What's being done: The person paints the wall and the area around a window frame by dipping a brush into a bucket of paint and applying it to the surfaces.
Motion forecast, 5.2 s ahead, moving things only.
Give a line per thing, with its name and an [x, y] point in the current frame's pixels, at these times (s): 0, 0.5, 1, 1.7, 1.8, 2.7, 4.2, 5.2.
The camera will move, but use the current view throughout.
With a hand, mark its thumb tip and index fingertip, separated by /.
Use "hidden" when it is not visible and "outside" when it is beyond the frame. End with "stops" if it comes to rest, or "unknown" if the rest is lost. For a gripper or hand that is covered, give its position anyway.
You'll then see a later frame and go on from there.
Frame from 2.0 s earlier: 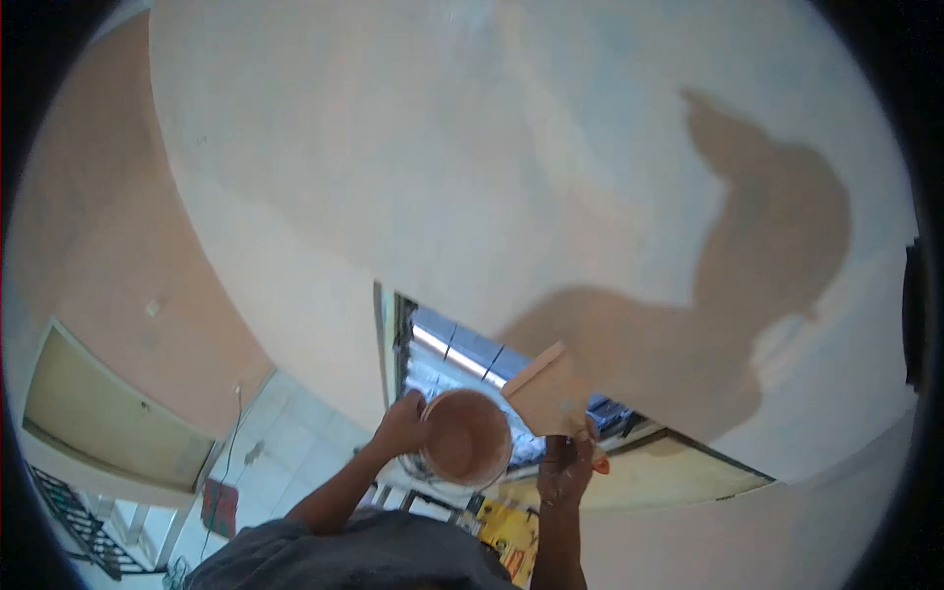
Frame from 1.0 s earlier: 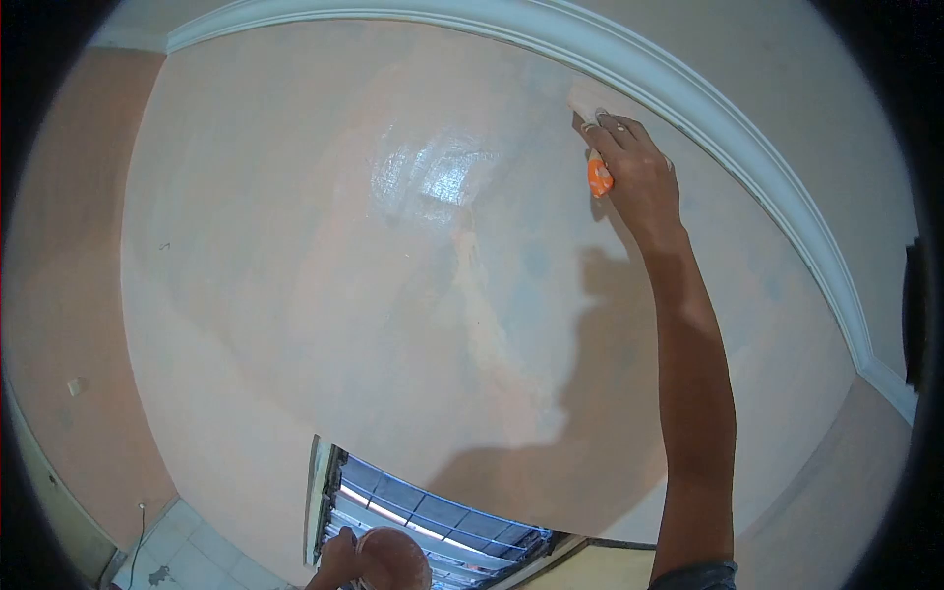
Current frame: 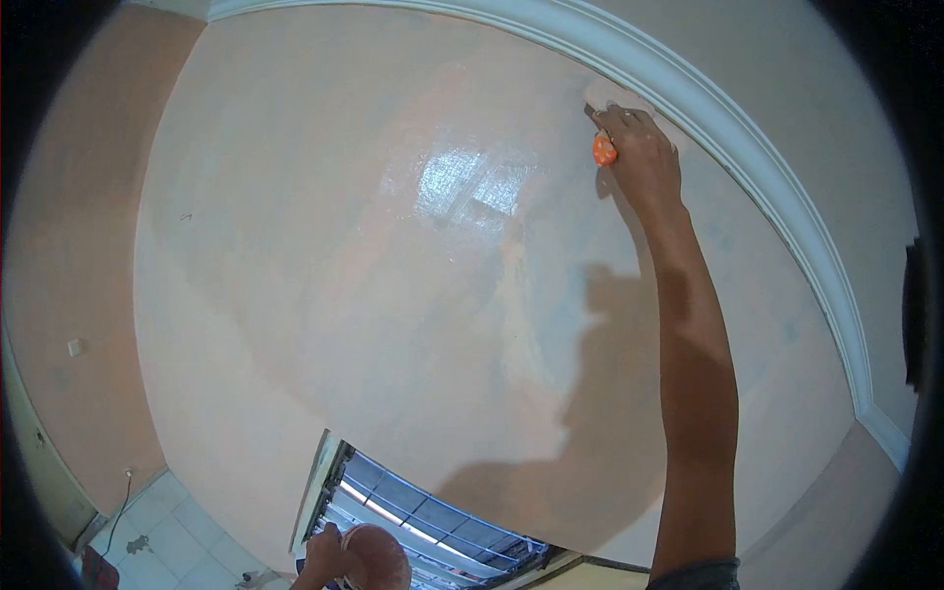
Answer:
wide paintbrush with orange handle: [612, 118] [601, 100] [649, 131] [654, 137] [631, 167] [516, 360] [561, 136] [579, 125]
small white paint bucket: [373, 562] [365, 562] [355, 567] [357, 570] [357, 571] [351, 574] [340, 570] [344, 562]
left hand: [358, 554]/[338, 540] [352, 558]/[329, 539] [340, 556]/[323, 540] [345, 566]/[324, 542] [344, 567]/[323, 543] [338, 566]/[320, 547] [331, 562]/[311, 542] [340, 567]/[316, 543]
right hand: [619, 139]/[604, 114] [612, 123]/[593, 98] [653, 146]/[642, 124] [663, 153]/[652, 131] [637, 184]/[624, 165] [525, 376]/[513, 366] [581, 151]/[557, 135] [592, 135]/[568, 114]

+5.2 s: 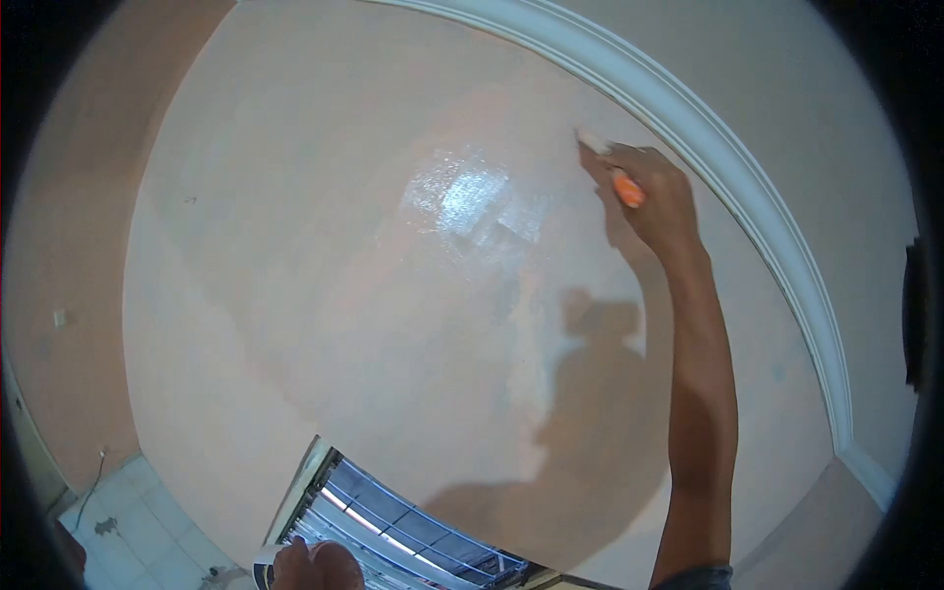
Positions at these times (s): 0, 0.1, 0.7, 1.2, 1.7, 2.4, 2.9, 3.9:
wide paintbrush with orange handle: [612, 165] [631, 155] [554, 280] [492, 419] [493, 454] [566, 356] [527, 311] [445, 379]
left hand: [324, 575]/[301, 550] [319, 575]/[297, 551] [306, 566]/[296, 551] [302, 571]/[292, 556] [313, 577]/[297, 554] [317, 583]/[302, 561] [313, 575]/[301, 558] [305, 574]/[296, 557]
right hand: [623, 176]/[604, 153] [632, 172]/[622, 148] [573, 284]/[553, 267] [504, 432]/[496, 421] [500, 468]/[493, 458] [560, 366]/[561, 353] [516, 334]/[511, 324] [441, 398]/[426, 382]

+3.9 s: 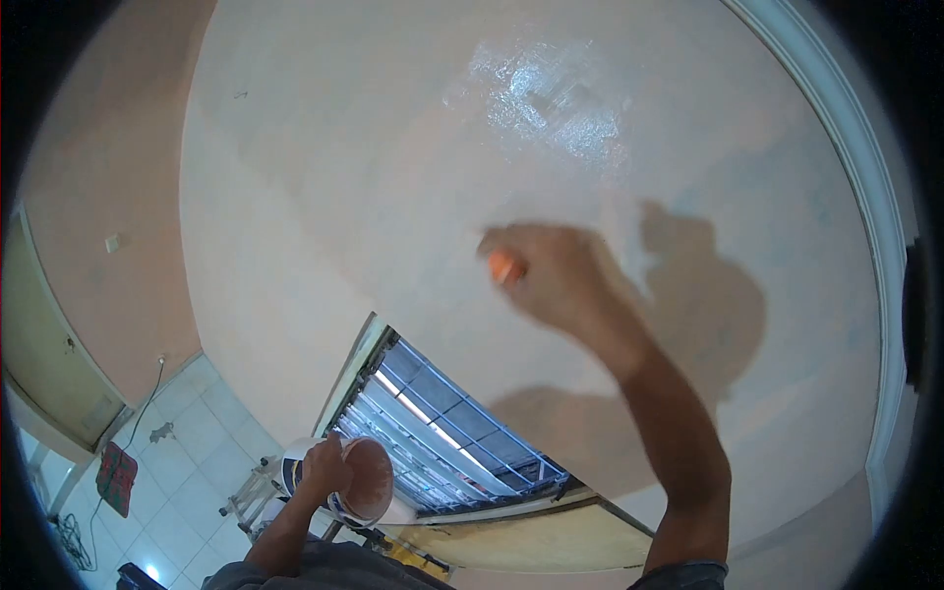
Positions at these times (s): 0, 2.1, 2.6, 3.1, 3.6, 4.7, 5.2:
wide paintbrush with orange handle: [513, 246] [622, 516] [801, 277] [616, 354] [397, 454] [459, 496] [502, 501]
small white paint bucket: [357, 479] [357, 467] [357, 460] [370, 468] [379, 462] [419, 481] [436, 488]
left hand: [340, 464]/[334, 445] [342, 474]/[322, 451] [336, 460]/[318, 441] [344, 453]/[327, 441] [350, 447]/[337, 435] [391, 464]/[382, 449] [419, 467]/[399, 458]
right hand: [507, 269]/[492, 247] [651, 376]/[666, 362] [813, 294]/[817, 282] [632, 361]/[634, 339] [391, 449]/[391, 445] [465, 500]/[464, 493] [526, 515]/[522, 507]

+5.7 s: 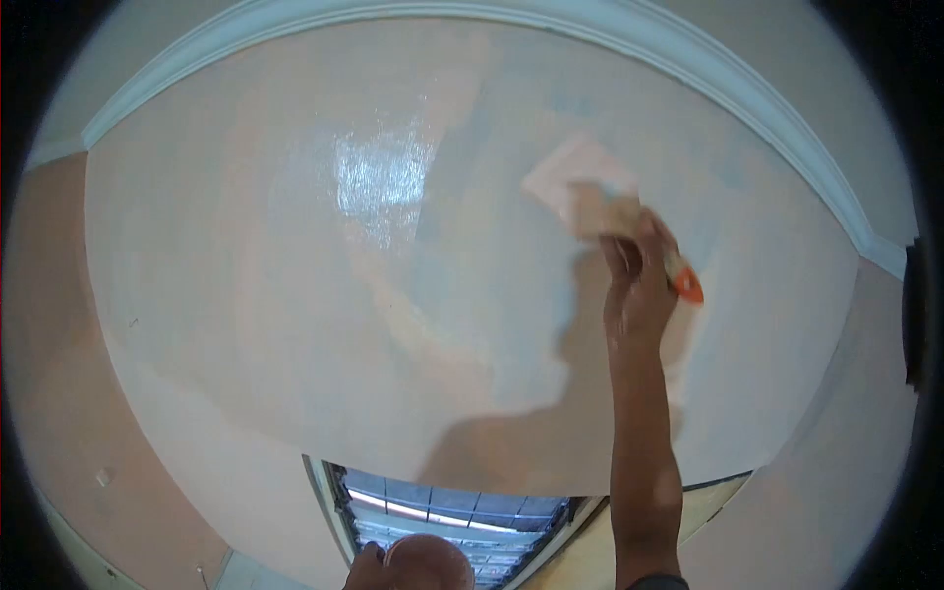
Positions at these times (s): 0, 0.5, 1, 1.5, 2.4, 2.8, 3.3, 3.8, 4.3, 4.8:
wide paintbrush with orange handle: [617, 218] [553, 65] [608, 73] [726, 113] [482, 12] [461, 18] [469, 26] [445, 299] [442, 183] [443, 245]
small white paint bucket: [428, 568] [418, 565] [423, 560] [425, 560] [388, 558] [377, 559] [393, 567] [398, 578] [401, 581] [393, 585]
left hand: [401, 565]/[381, 558] [407, 569]/[383, 559] [404, 571]/[382, 560] [403, 570]/[384, 561] [374, 570]/[351, 560] [373, 571]/[346, 562] [371, 571]/[351, 562] [374, 572]/[356, 565] stops
right hand: [649, 226]/[643, 213] [572, 56]/[571, 53] [624, 68]/[624, 68] [731, 104]/[736, 104] [479, 26]/[465, 15] [471, 33]/[449, 22] [495, 36]/[468, 25] [464, 320]/[444, 313] [453, 200]/[438, 188] [457, 249]/[441, 237]

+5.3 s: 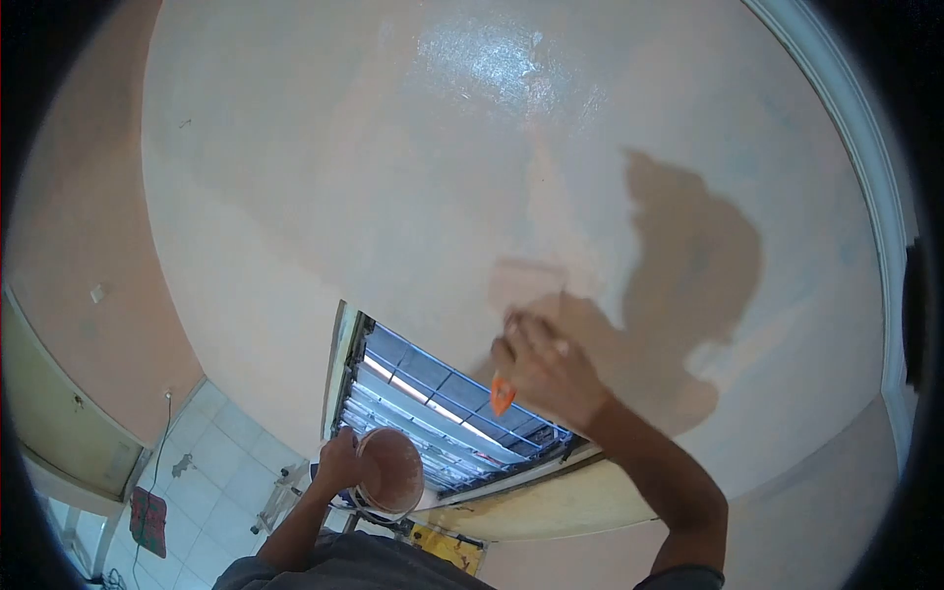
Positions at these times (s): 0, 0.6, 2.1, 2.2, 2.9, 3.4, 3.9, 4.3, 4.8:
wide paintbrush with orange handle: [518, 327] [494, 304] [602, 222] [600, 221] [597, 223] [590, 193] [543, 245] [534, 222] [597, 203]
small white paint bucket: [383, 473] [386, 476] [376, 469] [375, 469] [372, 466] [368, 461] stops
left hand: [366, 456]/[351, 445] [368, 461]/[354, 447] [361, 457]/[345, 440] [361, 459]/[345, 441] [355, 450]/[342, 440] [351, 448]/[339, 438] [350, 450]/[337, 435] [348, 449]/[335, 436] [346, 441]/[333, 431]
right hand: [524, 353]/[519, 338] [493, 334]/[487, 323] [604, 226]/[601, 215] [605, 221]/[603, 210] [595, 212]/[594, 203] [593, 184]/[590, 176] [554, 258]/[540, 235] [538, 248]/[530, 227] [601, 192]/[599, 186]

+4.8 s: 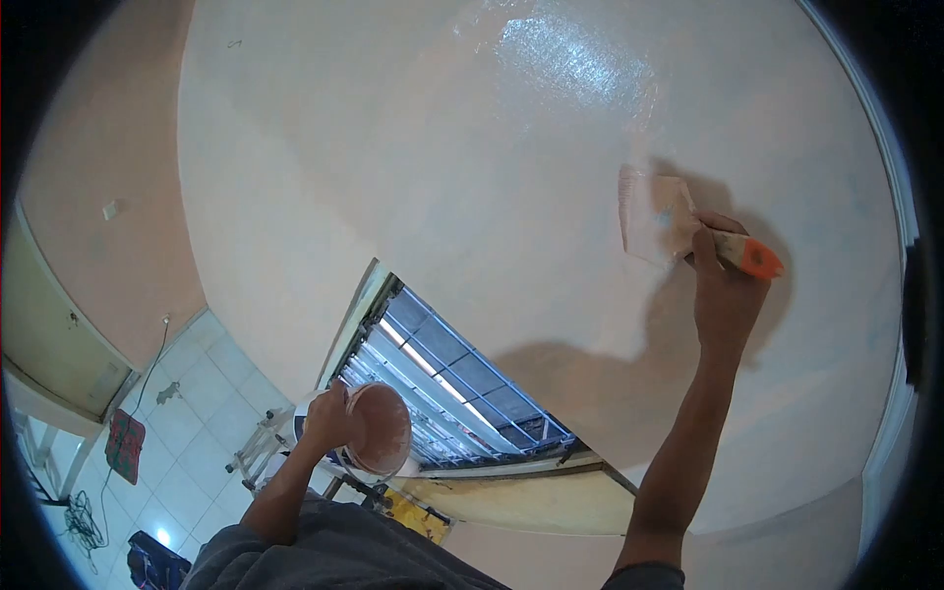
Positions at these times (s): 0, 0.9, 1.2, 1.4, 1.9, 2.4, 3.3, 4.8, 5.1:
wide paintbrush with orange handle: [693, 235] [696, 265] [678, 244] [707, 298] [679, 332] [611, 356] [538, 357] [515, 462] [514, 488]
small white paint bucket: [369, 429] [355, 425] [364, 427] [368, 430] [378, 442] [374, 444] [374, 437] [377, 442] [385, 448]
left hand: [354, 409]/[342, 397] [336, 407]/[325, 395] [348, 410]/[334, 398] [346, 411]/[334, 397] [355, 421]/[343, 409] [350, 425]/[340, 412] [357, 419]/[342, 404] [358, 424]/[346, 410] [362, 431]/[348, 418]
right hand: [701, 226]/[699, 218] [697, 265]/[700, 252] [689, 258]/[692, 241] [705, 301]/[710, 285] [678, 343]/[687, 335] [596, 377]/[600, 373] [533, 382]/[536, 369] [530, 471]/[532, 464] [531, 499]/[524, 485]

